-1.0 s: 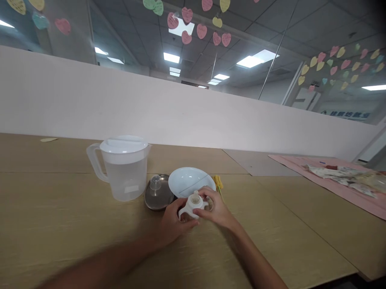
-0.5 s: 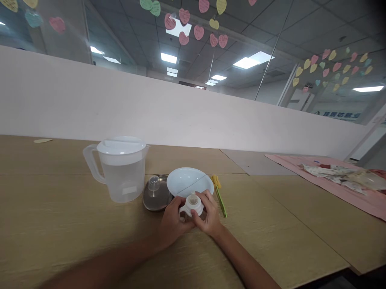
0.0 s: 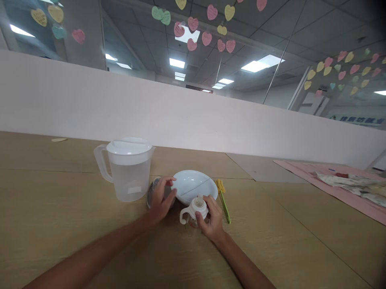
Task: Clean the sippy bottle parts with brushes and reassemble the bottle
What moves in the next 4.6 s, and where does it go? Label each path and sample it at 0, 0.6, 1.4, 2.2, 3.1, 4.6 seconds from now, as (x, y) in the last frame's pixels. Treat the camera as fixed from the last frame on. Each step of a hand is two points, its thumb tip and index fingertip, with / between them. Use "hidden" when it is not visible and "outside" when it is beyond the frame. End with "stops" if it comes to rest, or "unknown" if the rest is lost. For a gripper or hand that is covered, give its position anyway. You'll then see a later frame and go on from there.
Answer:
left hand: (174, 189)/(175, 183) (160, 185)/(170, 168) (200, 207)/(205, 189) (196, 215)/(196, 194) (196, 214)/(195, 192) (198, 224)/(193, 196)
right hand: (197, 212)/(198, 201) (197, 213)/(198, 201) (196, 214)/(204, 190) (195, 215)/(201, 194) (196, 217)/(203, 193) (199, 210)/(203, 191)

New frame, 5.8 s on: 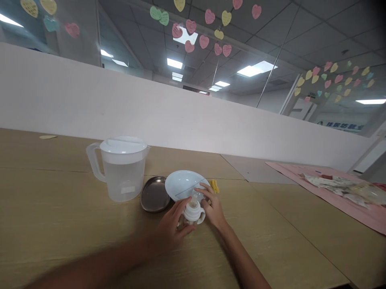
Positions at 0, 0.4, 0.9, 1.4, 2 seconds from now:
clear plastic bottle cap: (198, 192) (186, 189) stops
right hand: (204, 201)/(195, 190) (203, 198)/(197, 198) (194, 211)/(192, 204) (203, 205)/(196, 194) (207, 203)/(202, 191)

